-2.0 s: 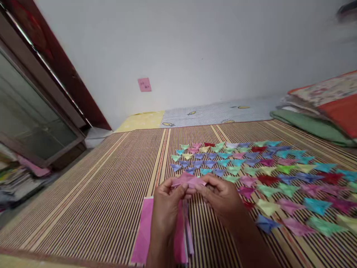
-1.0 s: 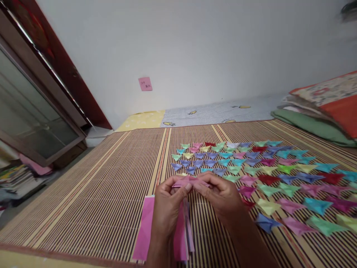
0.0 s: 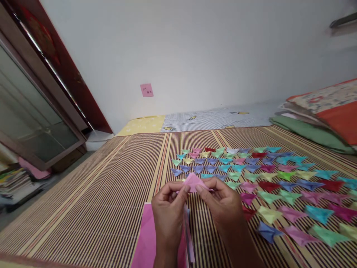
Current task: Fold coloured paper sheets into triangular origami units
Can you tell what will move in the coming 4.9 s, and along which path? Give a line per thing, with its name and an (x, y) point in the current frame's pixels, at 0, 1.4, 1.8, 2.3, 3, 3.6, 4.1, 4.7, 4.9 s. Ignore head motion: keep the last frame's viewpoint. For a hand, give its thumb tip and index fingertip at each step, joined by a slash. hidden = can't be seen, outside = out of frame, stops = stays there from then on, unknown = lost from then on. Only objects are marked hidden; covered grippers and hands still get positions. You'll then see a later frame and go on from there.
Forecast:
light pink folded origami paper: (193, 182) (202, 188) (203, 188) (210, 187) (207, 188) (201, 193) (192, 185) (192, 190) (194, 191)
left hand: (190, 185)/(187, 189) (195, 192)/(192, 188) (192, 192)/(197, 193) (195, 193)/(202, 194) (192, 185)/(194, 195) (208, 196)/(203, 205) (196, 187)/(195, 194) (200, 192)/(198, 204) (201, 193)/(199, 206)
right hand: (198, 185)/(200, 192) (203, 181)/(203, 186) (203, 182)/(204, 188) (208, 181)/(210, 187) (207, 180)/(208, 187) (201, 185)/(202, 198) (201, 185)/(203, 198) (199, 192)/(203, 202) (205, 192)/(212, 205)

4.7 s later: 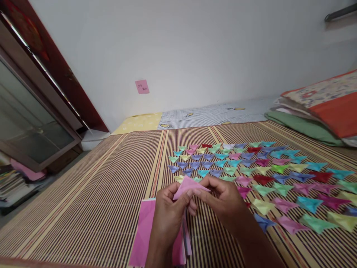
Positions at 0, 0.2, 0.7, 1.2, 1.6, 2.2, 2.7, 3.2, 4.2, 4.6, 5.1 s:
light pink folded origami paper: (188, 186) (190, 187) (201, 190) (202, 188) (193, 186) (180, 180) (194, 183) (196, 185) (201, 191) (203, 202) (188, 190)
left hand: (196, 188)/(194, 199) (197, 189)/(194, 201) (200, 189)/(198, 203) (202, 193)/(201, 193) (197, 188)/(195, 185) (182, 182)/(182, 172) (190, 187)/(191, 171) (188, 188)/(197, 178) (198, 185)/(203, 196) (203, 192)/(206, 205) (188, 183)/(186, 190)
right hand: (194, 188)/(199, 198) (200, 187)/(208, 200) (199, 181)/(202, 192) (202, 175)/(203, 189) (197, 177)/(195, 185) (194, 181)/(198, 169) (200, 182)/(195, 180) (198, 182)/(193, 177) (200, 180)/(199, 186) (197, 183)/(199, 194) (188, 186)/(197, 196)

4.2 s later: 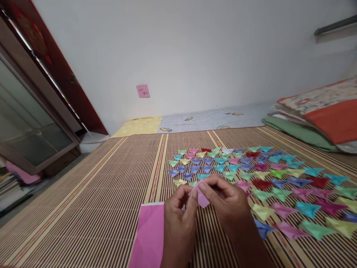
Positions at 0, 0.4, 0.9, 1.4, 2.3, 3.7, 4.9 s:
light pink folded origami paper: (202, 195) (204, 206) (188, 194) (188, 195) (177, 190) (184, 198) (184, 198)
left hand: (199, 189)/(204, 200) (203, 197)/(206, 210) (189, 187)/(186, 194) (187, 185)/(186, 192) (179, 184)/(177, 185) (184, 202)/(182, 196) (180, 187)/(179, 189)
right hand: (201, 184)/(200, 190) (197, 187)/(199, 199) (189, 190)/(197, 201) (187, 193)/(198, 202) (183, 196)/(192, 209) (192, 199)/(189, 195) (189, 188)/(192, 199)

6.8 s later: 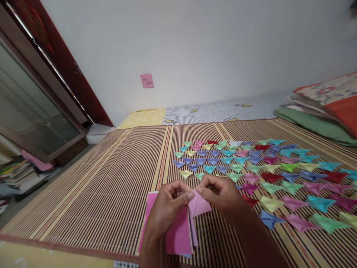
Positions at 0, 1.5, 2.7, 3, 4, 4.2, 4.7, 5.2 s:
light pink folded origami paper: (198, 203) (189, 183) (192, 177) (186, 182) (189, 178) (189, 178) stops
left hand: (199, 194)/(193, 197) (179, 183)/(186, 184) (189, 180)/(184, 172) (184, 180)/(186, 178) (185, 182)/(188, 190) (186, 182)/(187, 182) (185, 181)/(187, 172) (185, 179)/(185, 175)
right hand: (197, 187)/(204, 197) (203, 184)/(201, 182) (200, 180)/(197, 185) (200, 181)/(194, 176) (198, 182)/(198, 193) (196, 183)/(198, 193) (199, 181)/(200, 193) (197, 180)/(200, 190)

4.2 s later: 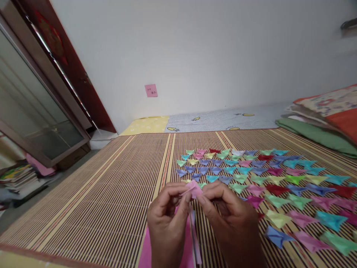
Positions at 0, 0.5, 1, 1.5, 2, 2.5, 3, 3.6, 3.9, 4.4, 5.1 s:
light pink folded origami paper: (193, 189) (195, 190) (194, 192) (193, 190) (195, 193) (206, 198) (206, 199) (188, 194) (201, 230) hidden hidden
left hand: (190, 193)/(191, 193) (189, 191)/(191, 183) (189, 189)/(188, 185) (190, 187)/(188, 183) (189, 188)/(189, 184) (205, 193)/(204, 198) (205, 193)/(207, 208) (189, 187)/(189, 200) (204, 223)/(201, 243) unknown
right hand: (200, 194)/(202, 205) (203, 192)/(204, 205) (201, 191)/(204, 201) (201, 192)/(207, 211) (201, 192)/(205, 207) (207, 187)/(209, 197) (204, 187)/(209, 198) (196, 197)/(201, 211) (209, 236)/(216, 260) unknown

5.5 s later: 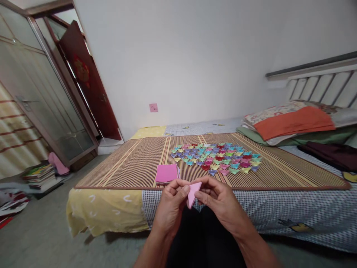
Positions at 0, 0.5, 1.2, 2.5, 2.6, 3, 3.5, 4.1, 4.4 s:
left hand: (192, 186)/(189, 187) (190, 185)/(189, 187) (192, 190)/(191, 176) (194, 190)/(191, 184) (195, 190)/(194, 197) (196, 191)/(194, 200) (188, 184)/(191, 198) (185, 186)/(187, 186) (188, 194)/(188, 187)
right hand: (192, 193)/(191, 186) (195, 190)/(190, 188) (194, 189)/(186, 189) (188, 183)/(188, 191) (189, 183)/(189, 191) (187, 182)/(190, 192) (189, 184)/(188, 187) (192, 185)/(193, 187) (192, 185)/(193, 188)

